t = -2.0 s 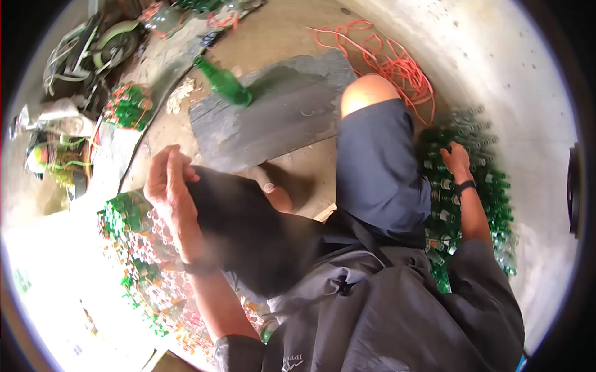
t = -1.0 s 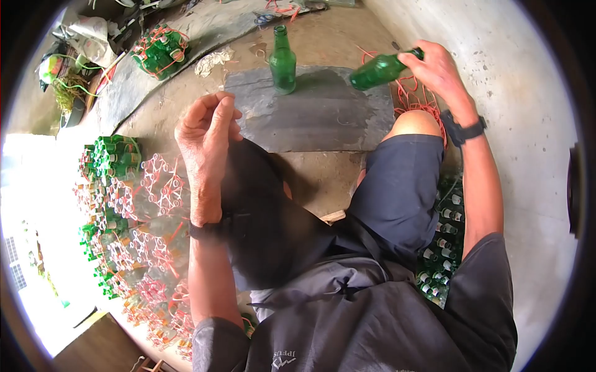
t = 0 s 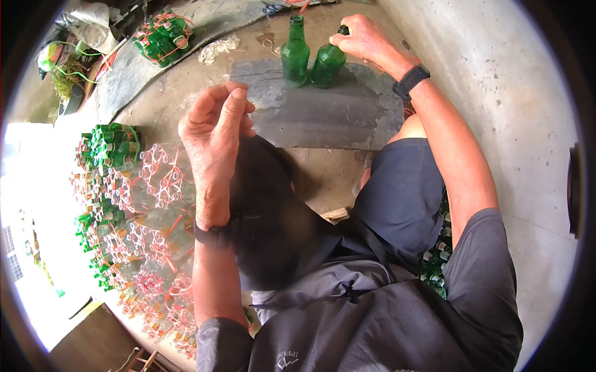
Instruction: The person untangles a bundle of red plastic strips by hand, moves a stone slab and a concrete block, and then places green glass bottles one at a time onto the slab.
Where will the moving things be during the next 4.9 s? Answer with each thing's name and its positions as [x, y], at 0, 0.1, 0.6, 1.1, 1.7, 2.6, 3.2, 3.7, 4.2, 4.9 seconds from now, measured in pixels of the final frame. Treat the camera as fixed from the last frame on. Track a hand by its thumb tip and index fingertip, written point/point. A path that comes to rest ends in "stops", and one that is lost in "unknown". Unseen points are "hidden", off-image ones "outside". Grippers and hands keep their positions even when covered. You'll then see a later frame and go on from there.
green bottle with white neck label: hidden hidden hidden hidden [438, 225] [438, 225] [432, 224] [441, 213] [456, 120] [372, 65]
right hand: [339, 40]/[354, 44] [335, 37]/[352, 39] [330, 38]/[346, 43] [362, 42]/[376, 47] [477, 167]/[478, 174] [453, 221]/[459, 223] [440, 228]/[445, 232] [449, 214]/[454, 219] [475, 116]/[482, 121] [394, 48]/[389, 39]

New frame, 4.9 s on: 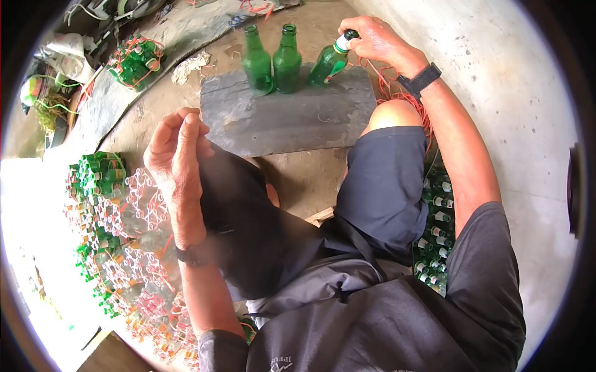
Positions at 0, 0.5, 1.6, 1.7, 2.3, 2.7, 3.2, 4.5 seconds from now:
green bottle with white neck label: [331, 61] [317, 64] [314, 63] [314, 63] [316, 61] [318, 59] [318, 53] [318, 53]
left hand: [191, 115]/[198, 112] [192, 113]/[199, 110] [193, 114]/[197, 109] [192, 113]/[198, 110] [196, 113]/[199, 107] [193, 112]/[197, 107] [181, 117]/[185, 112] [203, 111]/[207, 107]
right hand: [352, 40]/[345, 32] [340, 44]/[326, 36] [321, 36]/[318, 30] [323, 37]/[318, 34] [321, 39]/[315, 25] [322, 43]/[320, 26] [414, 80]/[411, 69] [440, 199]/[445, 201]

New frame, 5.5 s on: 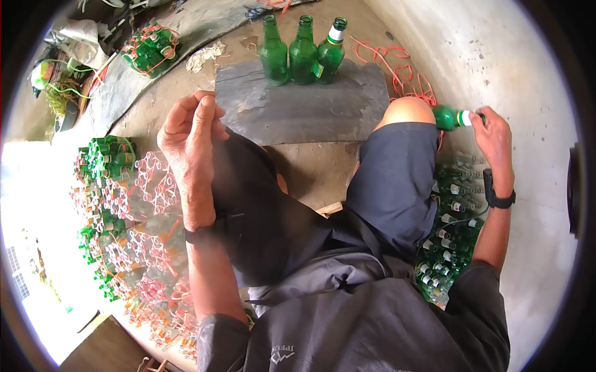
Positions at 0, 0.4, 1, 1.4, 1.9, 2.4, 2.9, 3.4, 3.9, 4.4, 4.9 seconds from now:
green bottle with neck and body labels: [449, 118] [383, 76] [301, 81] [276, 81] [272, 79] stops
dark green glass bottle: hidden hidden hidden hidden hidden hidden hidden hidden [446, 173] [444, 172] [441, 161]
left hand: [207, 97]/[213, 95] [204, 97]/[210, 95] [201, 100]/[207, 96] [202, 99]/[207, 95] [203, 98]/[209, 95] [199, 100]/[206, 96] [195, 101]/[201, 98] [200, 95]/[206, 116] [202, 93]/[208, 100] [202, 91]/[211, 104] [204, 96]/[209, 94]
right hand: [475, 114]/[480, 118] [413, 54]/[421, 56] [304, 48]/[317, 44] [275, 52]/[290, 50] [262, 51]/[278, 46] [249, 52]/[269, 44] [287, 46]/[306, 41] [447, 130]/[449, 128] [463, 173]/[468, 173] [456, 173]/[461, 173] [459, 159]/[463, 162]

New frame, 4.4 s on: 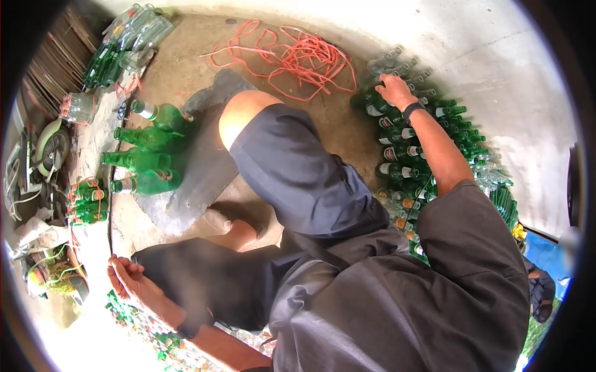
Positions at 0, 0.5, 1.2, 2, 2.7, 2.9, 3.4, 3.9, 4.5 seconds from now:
dark green glass bottle: [366, 97] [347, 95] [250, 80] [158, 165] [160, 167] [160, 167] [161, 165] stops
left hand: [111, 261]/[121, 262] [116, 259]/[117, 254] [115, 265]/[115, 259] [115, 266]/[115, 259] [114, 267]/[115, 260] [114, 267]/[115, 260] [115, 269]/[115, 262] [115, 267]/[114, 261] [115, 253]/[116, 250]
right hand: [379, 87]/[384, 82] [363, 77]/[371, 74] [261, 43]/[273, 37] [133, 156]/[135, 144] [133, 165]/[140, 150] [131, 168]/[133, 153] [127, 164]/[128, 146] [262, 57]/[272, 58] [416, 106]/[418, 110]

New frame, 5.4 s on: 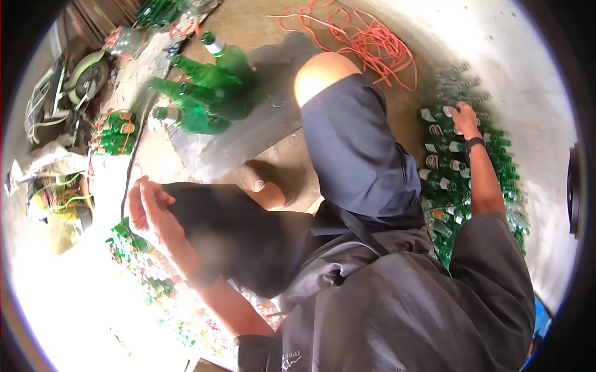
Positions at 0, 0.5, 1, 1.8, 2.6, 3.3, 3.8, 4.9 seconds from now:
green bottle with neck and body labels: [437, 113] [431, 114] [401, 59] [257, 77] [244, 83] [247, 83] [242, 75] [242, 75]
left hand: [145, 182]/[146, 177] [142, 186]/[146, 180] [139, 191]/[142, 183] [139, 193]/[141, 186] [138, 191]/[144, 184] [137, 189]/[139, 181] [139, 182]/[141, 178] [141, 177]/[145, 174]
right hand: [450, 109]/[457, 104] [445, 105]/[453, 103] [424, 46]/[433, 44] [247, 52]/[256, 43] [222, 68]/[222, 59] [232, 68]/[237, 51] [422, 63]/[423, 63] [449, 189]/[457, 185]

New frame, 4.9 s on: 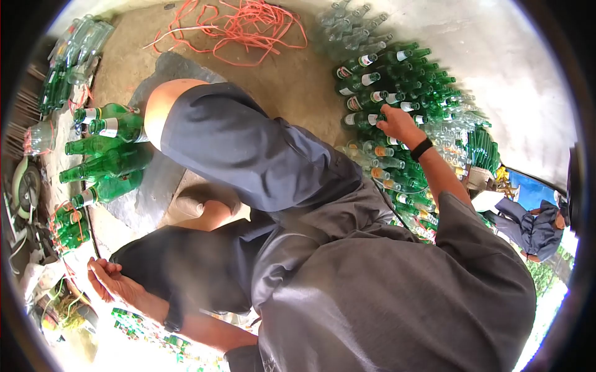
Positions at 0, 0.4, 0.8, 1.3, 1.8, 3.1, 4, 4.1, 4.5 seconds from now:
green bottle with white labels: [360, 119] [359, 120] [343, 113] [269, 32] [144, 73] [126, 209] [124, 204] stops
left hand: [90, 263]/[92, 258] [91, 264]/[98, 263] [95, 265]/[98, 262] [94, 274]/[95, 265] [94, 277]/[95, 270] [98, 287]/[97, 280] [98, 289]/[101, 282] [100, 287]/[100, 280] [100, 283]/[100, 276]
right hand: [379, 123]/[386, 115] [373, 121]/[379, 118] [359, 105]/[366, 102] [282, 15]/[289, 11] [127, 36]/[140, 24] [101, 226]/[101, 213] [97, 236]/[86, 221] [94, 223]/[89, 210] [246, 13]/[253, 18]

